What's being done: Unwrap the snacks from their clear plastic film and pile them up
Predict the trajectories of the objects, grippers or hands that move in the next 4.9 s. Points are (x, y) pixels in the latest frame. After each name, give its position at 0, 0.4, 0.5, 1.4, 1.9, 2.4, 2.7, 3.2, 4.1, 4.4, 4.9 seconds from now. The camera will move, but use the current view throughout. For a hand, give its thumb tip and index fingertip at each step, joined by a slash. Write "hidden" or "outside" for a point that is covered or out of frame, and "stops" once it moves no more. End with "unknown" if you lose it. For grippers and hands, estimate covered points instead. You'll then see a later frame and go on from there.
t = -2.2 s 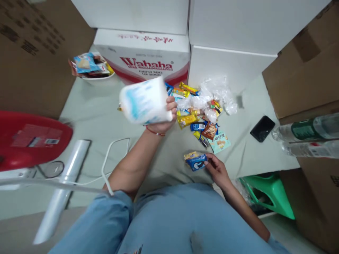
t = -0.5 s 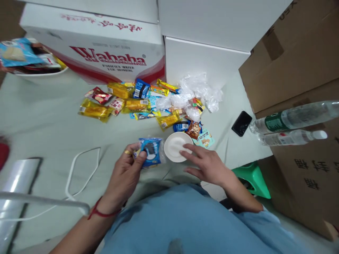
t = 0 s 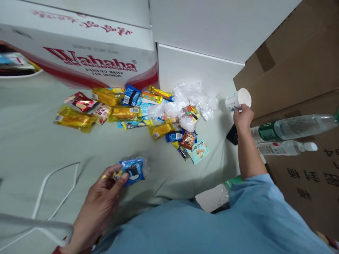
blue cookie packet bundle: (132, 170) (124, 170) (132, 165) (173, 157) (173, 161) (208, 155) (173, 172) (153, 173) (215, 115) (226, 104) (226, 104)
white plastic bowl: (16, 69) (16, 69) (16, 69) (6, 74) (88, 114) (129, 155) (151, 176) (160, 179) (219, 118) (229, 108) (229, 108)
light blue snack packet: outside outside outside outside (64, 108) (102, 126) stops
clear plastic film sheet: hidden hidden hidden hidden hidden hidden hidden hidden hidden (203, 107) (150, 160)
left hand: (128, 171)/(123, 167) (125, 169)/(115, 167) (131, 165)/(122, 163) (35, 92)/(34, 92) (53, 135)/(48, 140) unknown
right hand: (237, 109)/(238, 109) (233, 74)/(223, 88) (212, 93)/(202, 104) (170, 161)/(173, 155) (171, 165)/(174, 156) (208, 160)/(209, 151) (177, 176)/(174, 169) (166, 163)/(168, 149) unknown

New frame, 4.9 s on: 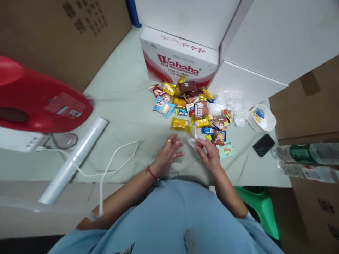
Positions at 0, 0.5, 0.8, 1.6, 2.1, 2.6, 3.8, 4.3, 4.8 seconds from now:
clear plastic film sheet: (193, 138) (196, 147) (194, 145) (184, 146) (185, 148) (176, 143) (175, 145) (171, 143) (178, 155)
left hand: (178, 141)/(178, 138) (188, 144)/(185, 145) (185, 146)/(180, 146) (174, 145)/(177, 142) (181, 148)/(179, 143) (149, 134)/(141, 127) (187, 156)/(185, 157) (199, 162)/(192, 158) (157, 171)/(154, 171)
right hand: (198, 146)/(195, 140) (208, 151)/(207, 147) (209, 148)/(209, 142) (200, 146)/(196, 143) (189, 151)/(189, 150) (204, 153)/(201, 151) (203, 145)/(203, 148) (194, 156)/(194, 155) (204, 157)/(205, 158)

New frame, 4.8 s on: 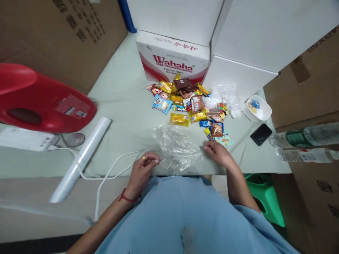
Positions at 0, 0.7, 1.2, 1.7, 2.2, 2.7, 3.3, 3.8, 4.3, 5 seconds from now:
reddish-brown snack packet: (197, 104) (197, 104) (197, 104) (195, 102) (175, 139) (173, 145) stops
clear plastic film sheet: (179, 147) (163, 152) (175, 149) (173, 150) (173, 150) (170, 150) (174, 141) (174, 143) (174, 142) (172, 144)
yellow cake packet: (180, 119) (180, 119) (180, 119) (180, 119) (180, 119) (180, 119) (180, 119) (172, 120) hidden hidden
left hand: (159, 160)/(157, 161) (121, 184)/(122, 179) (167, 151)/(170, 139) (160, 151)/(160, 139) (160, 150)/(161, 140) (147, 176)/(155, 171) (156, 137)/(154, 136) (154, 136)/(153, 135) (153, 136)/(144, 125) (151, 136)/(150, 137)
right hand: (204, 147)/(205, 149) (192, 136)/(193, 138) (197, 139)/(197, 142) (193, 106)/(200, 101) (179, 141)/(172, 133) (193, 174)/(189, 168) (191, 131)/(192, 133) (173, 124)/(167, 120) (170, 124)/(170, 124) (169, 134)/(172, 134)

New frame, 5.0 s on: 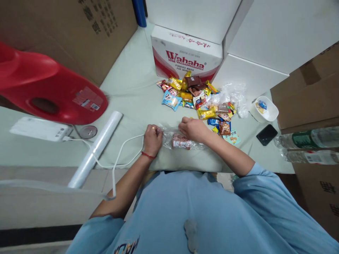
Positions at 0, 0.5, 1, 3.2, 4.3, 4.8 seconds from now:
white plastic bowl: (264, 110) (264, 110) (264, 110) (262, 108) (270, 91) (270, 91)
reddish-brown snack packet: (181, 142) (179, 141) (178, 140) hidden (270, 91) (270, 91)
clear plastic film sheet: (183, 140) (185, 140) (191, 141) hidden hidden hidden
left hand: (161, 131)/(160, 132) (170, 137)/(167, 135) (185, 149)/(190, 141) (176, 152)/(181, 149) (176, 151)/(180, 149) (195, 140)/(193, 137)
right hand: (180, 130)/(181, 131) (178, 151)/(171, 148) (200, 143)/(199, 142) (264, 112)/(264, 112) (254, 106)/(252, 104) (222, 135)/(223, 134)

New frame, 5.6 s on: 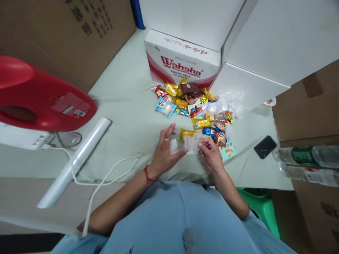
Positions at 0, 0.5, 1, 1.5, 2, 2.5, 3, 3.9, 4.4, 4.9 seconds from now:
clear plastic film sheet: (191, 144) (183, 144) (178, 144) (180, 144) (192, 147) (199, 162) (189, 157) (187, 166) (194, 168) (182, 158)
yellow cake packet: (188, 134) (188, 134) (188, 134) (188, 134) (188, 134) (188, 134) (188, 134) (195, 136) (260, 149) (189, 181)
left hand: (187, 149)/(178, 128) (175, 138)/(170, 140) (152, 141)/(148, 143) (169, 148)/(166, 151) (171, 147)/(168, 148) (143, 173)/(140, 164) (187, 145)/(181, 147) (164, 169)/(159, 159) (179, 149)/(172, 159) (165, 150)/(164, 161)
right hand: (199, 143)/(201, 143) (209, 145)/(209, 147) (198, 145)/(200, 144) (194, 156)/(200, 158) (209, 154)/(210, 154) (202, 152)/(206, 145) (191, 152)/(194, 145) (197, 141)/(197, 135) (255, 151)/(255, 149) (192, 180)/(190, 175)

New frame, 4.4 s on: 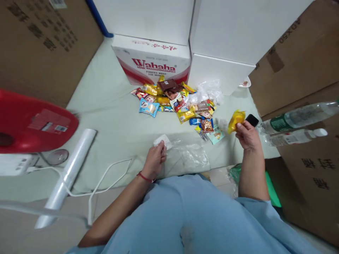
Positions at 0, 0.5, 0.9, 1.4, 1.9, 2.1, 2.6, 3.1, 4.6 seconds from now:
clear plastic film sheet: (185, 155) (174, 149) (176, 153) (174, 151) (175, 152) (173, 144) (169, 147) (168, 150) (178, 150)
yellow cake packet: (236, 121) (181, 165) (191, 149) (175, 153) stops
small yellow and black snack stick: (201, 133) (201, 133) (201, 133) (201, 133) (201, 133) (202, 133) (204, 132) (179, 164) (176, 161)
left hand: (167, 140)/(164, 151) (155, 144)/(157, 156) (153, 143)/(151, 147) (162, 172)/(166, 163) (156, 163)/(158, 163) (153, 156)/(153, 158) (166, 170)/(172, 164) (167, 182)/(178, 178) (170, 147)/(170, 148)
right hand: (235, 126)/(236, 125) (186, 166)/(184, 162) (196, 150)/(189, 146) (199, 150)/(190, 143) (202, 155)/(197, 154) (193, 140)/(191, 139) (206, 136)/(203, 133) (183, 159)/(177, 162) (177, 135)/(178, 136)

